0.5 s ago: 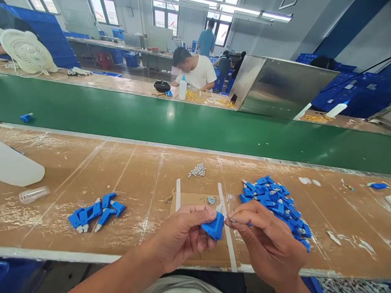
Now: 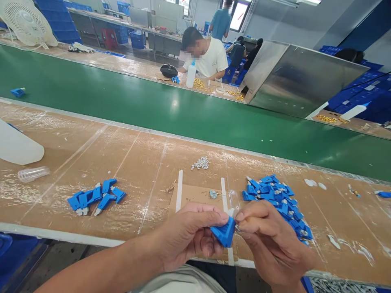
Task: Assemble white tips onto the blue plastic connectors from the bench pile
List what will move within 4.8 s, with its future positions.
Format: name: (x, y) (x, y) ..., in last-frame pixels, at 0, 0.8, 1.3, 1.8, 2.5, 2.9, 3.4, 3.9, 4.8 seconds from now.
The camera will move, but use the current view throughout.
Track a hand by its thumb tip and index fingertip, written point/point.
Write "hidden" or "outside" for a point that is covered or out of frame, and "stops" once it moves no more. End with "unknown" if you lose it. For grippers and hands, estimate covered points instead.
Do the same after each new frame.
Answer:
blue plastic connector with white tip: (225, 233) (230, 240) (223, 236) (211, 228) (216, 234) (219, 237) (217, 235) (218, 241) (188, 149)
left hand: (231, 214)/(227, 234) (229, 217)/(220, 233) (222, 213)/(216, 227) (219, 206)/(219, 218) (224, 211)/(216, 226) (224, 213)/(217, 228) (222, 217)/(215, 229) (226, 216)/(219, 227) unknown
right hand: (242, 227)/(238, 228) (246, 248)/(243, 241) (241, 224)/(239, 226) (233, 214)/(231, 222) (238, 225)/(234, 223) (238, 226)/(231, 227) (235, 234)/(224, 232) (228, 229)/(232, 222) unknown

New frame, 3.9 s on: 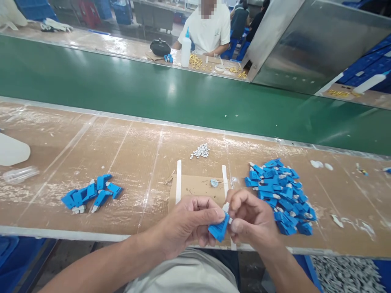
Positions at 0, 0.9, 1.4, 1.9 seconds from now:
blue plastic connector with white tip: (219, 228) (185, 138) (174, 111) (174, 111)
blue plastic connector with white tip: hidden hidden (259, 163) (259, 144)

